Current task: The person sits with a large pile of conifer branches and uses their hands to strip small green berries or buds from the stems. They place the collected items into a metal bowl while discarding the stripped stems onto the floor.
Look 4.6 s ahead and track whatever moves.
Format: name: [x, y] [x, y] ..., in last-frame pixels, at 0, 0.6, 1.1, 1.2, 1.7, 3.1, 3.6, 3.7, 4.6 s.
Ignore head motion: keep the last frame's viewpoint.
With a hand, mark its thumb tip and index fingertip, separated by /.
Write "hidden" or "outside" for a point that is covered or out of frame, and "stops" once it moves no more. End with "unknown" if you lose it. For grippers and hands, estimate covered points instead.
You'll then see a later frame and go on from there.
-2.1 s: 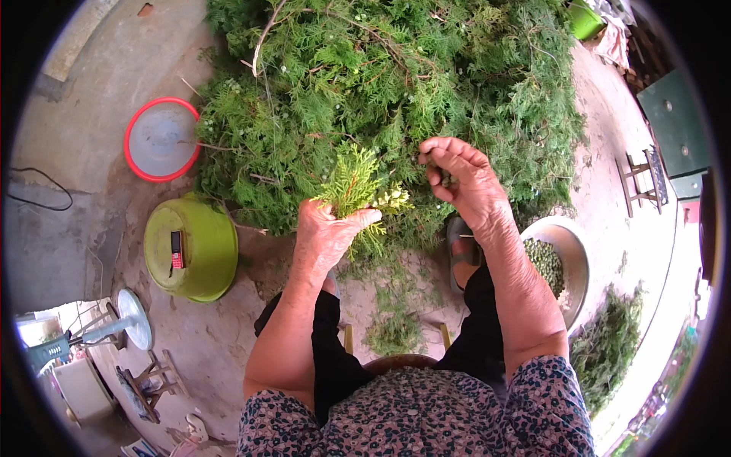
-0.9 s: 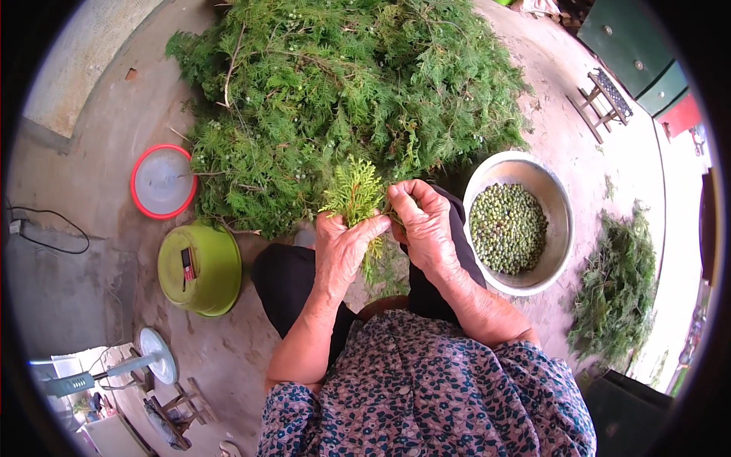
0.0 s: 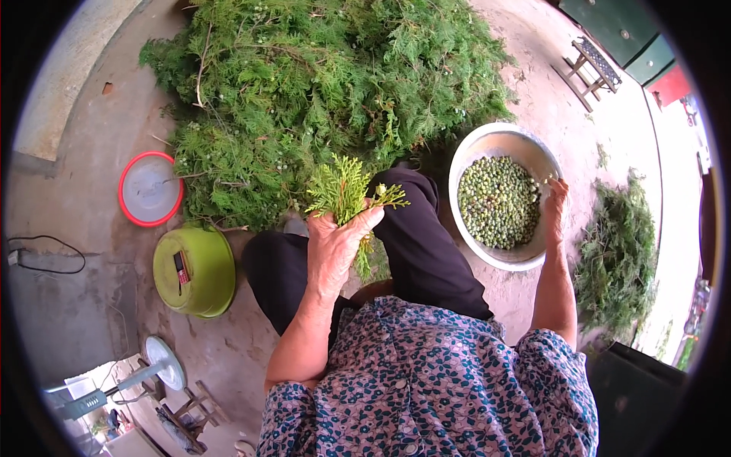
yellow-green conifer sprig: [346, 197] [386, 198] [374, 196] [379, 198] [284, 197] hidden hidden hidden hidden
left hand: [378, 211]/[374, 205] [408, 213]/[402, 210] [398, 212]/[393, 202] [402, 216]/[397, 205] [282, 179]/[292, 180] [226, 184]/[235, 179] [218, 164]/[224, 163] [212, 163]/[218, 161] [250, 144]/[272, 143]
right hand: [555, 189]/[551, 178] [479, 178]/[481, 166] [429, 190]/[429, 173] [416, 195]/[416, 184] [474, 179]/[478, 158] [616, 175]/[618, 171] [328, 199]/[322, 184] [322, 207]/[316, 193] [292, 175]/[268, 151]

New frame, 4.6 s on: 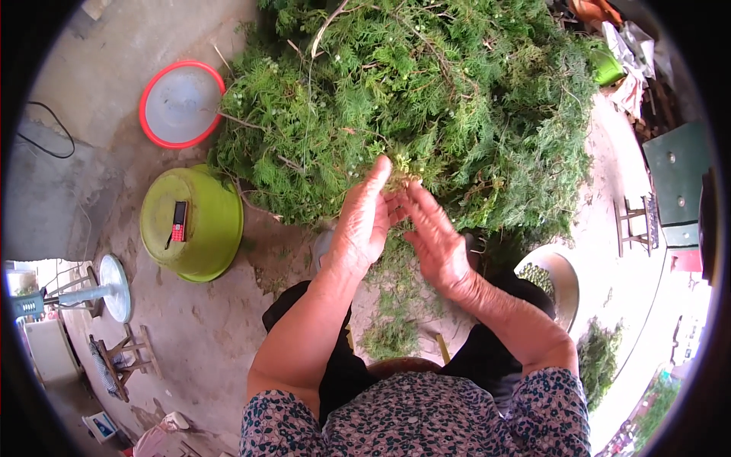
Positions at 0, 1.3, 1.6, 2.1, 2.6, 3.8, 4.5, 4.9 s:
small conifer sprig with berries: [399, 183] [426, 210] [437, 219] [423, 201] [423, 203] [426, 201] stops
left hand: [385, 168]/[404, 180] [422, 196]/[417, 189] [434, 209]/[433, 203] [426, 197]/[417, 172] [428, 196]/[421, 170] [429, 199]/[420, 169] [427, 194]/[423, 179] [443, 216]/[436, 211]
right hand: [411, 235]/[408, 197] [475, 165]/[469, 156] [451, 186]/[442, 179] [465, 185]/[455, 180] [439, 206]/[437, 188] [461, 181]/[453, 181] [451, 197]/[443, 186] [444, 200]/[437, 190]

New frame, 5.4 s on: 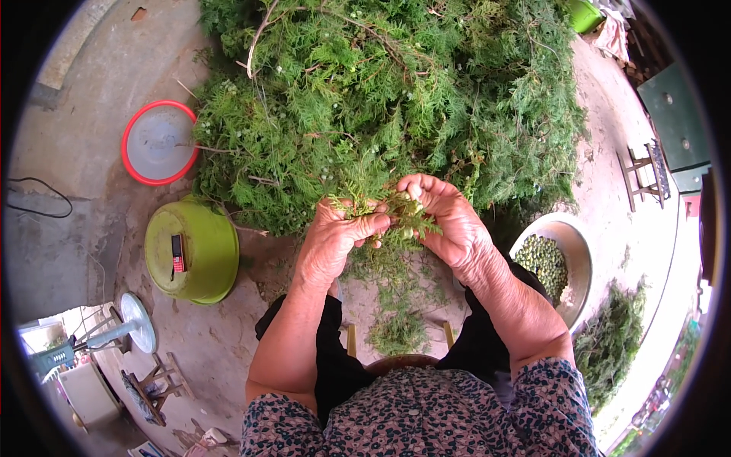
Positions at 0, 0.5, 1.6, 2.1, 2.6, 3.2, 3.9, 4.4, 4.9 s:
small conifer sprig with berries: [377, 200] [366, 190] [351, 185] [372, 195] [381, 202] [430, 207] hidden hidden hidden
left hand: [388, 216]/[382, 211] [384, 210]/[377, 206] [364, 196]/[360, 193] [384, 201]/[385, 199] [346, 184]/[390, 181] [404, 186]/[444, 189] [269, 172]/[289, 164] [208, 200]/[229, 193] [214, 201]/[235, 188]
right hand: [412, 181]/[401, 184] [417, 178]/[409, 174] [406, 185]/[399, 189] [493, 168]/[483, 170] [575, 275]/[576, 272] [436, 226]/[443, 221] [632, 255]/[628, 251] [388, 241]/[384, 231] [385, 236]/[385, 229]

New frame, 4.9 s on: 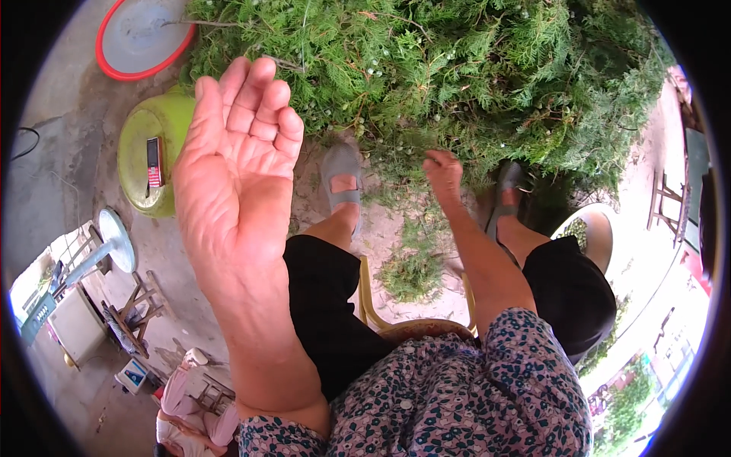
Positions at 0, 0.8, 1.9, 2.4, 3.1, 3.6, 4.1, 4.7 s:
bunch of green conifer sprigs: hidden hidden hidden hidden hidden hidden [448, 172] [494, 142]
left hand: [201, 88]/[249, 63] [233, 84]/[287, 60] [280, 66]/[323, 54] [303, 64]/[349, 52] [325, 62]/[362, 53] [334, 57]/[371, 50] [364, 55]/[398, 51] [443, 92]/[423, 94]
right hand: [426, 160]/[426, 152] [416, 164]/[422, 160] [450, 160]/[458, 130] [444, 166]/[437, 140] [462, 153]/[465, 144] [465, 189]/[478, 174] [458, 192]/[454, 172] [529, 128]/[518, 110]

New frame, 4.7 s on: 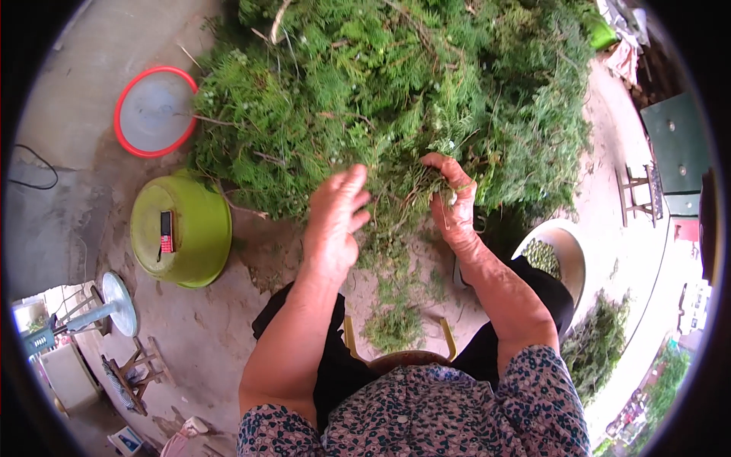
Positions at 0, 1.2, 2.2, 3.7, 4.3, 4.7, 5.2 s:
bunch of green conifer sprigs: [411, 192] [405, 179] [379, 164] [397, 176] [395, 174] [392, 168] [395, 173]
left hand: [359, 166]/[356, 170] [379, 157]/[395, 152] [412, 173]/[392, 147] [430, 186]/[414, 161] [426, 188]/[414, 165] [428, 182]/[417, 157] [415, 191]/[404, 177]
right hand: [435, 174]/[424, 164] [437, 171]/[442, 133] [477, 127]/[475, 115] [442, 151]/[437, 154] [426, 179]/[421, 164] [461, 144]/[446, 144] [429, 174]/[427, 172]

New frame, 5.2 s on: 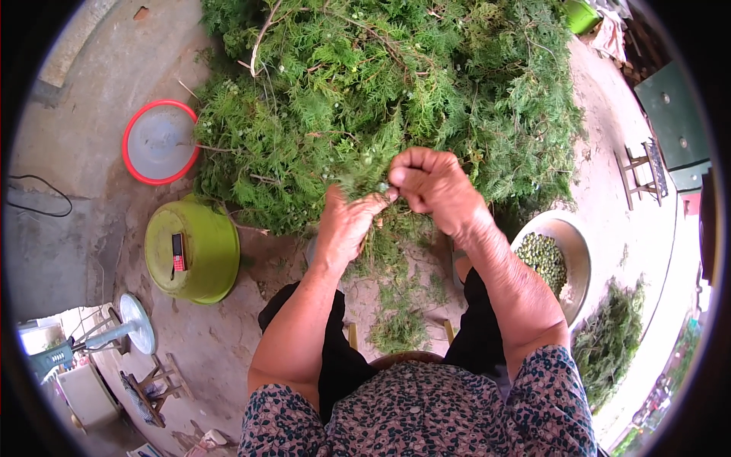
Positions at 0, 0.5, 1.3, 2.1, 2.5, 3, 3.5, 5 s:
bunch of green conifer sprigs: [365, 183] [396, 219] [405, 331] [404, 308] [419, 326] [406, 324] [406, 323] [422, 348]
left hand: [385, 197]/[375, 185] [425, 236]/[400, 214] [401, 324]/[415, 304] [401, 347]/[407, 295] [395, 338]/[386, 295] [409, 340]/[399, 325] [402, 338]/[396, 317] [417, 353]/[418, 340]
right hand: [390, 180]/[389, 178] [444, 212]/[443, 211] [537, 292]/[555, 264] [402, 340]/[415, 310] [433, 330]/[421, 311] [413, 337]/[406, 310] [402, 345]/[415, 348] [452, 326]/[445, 322]

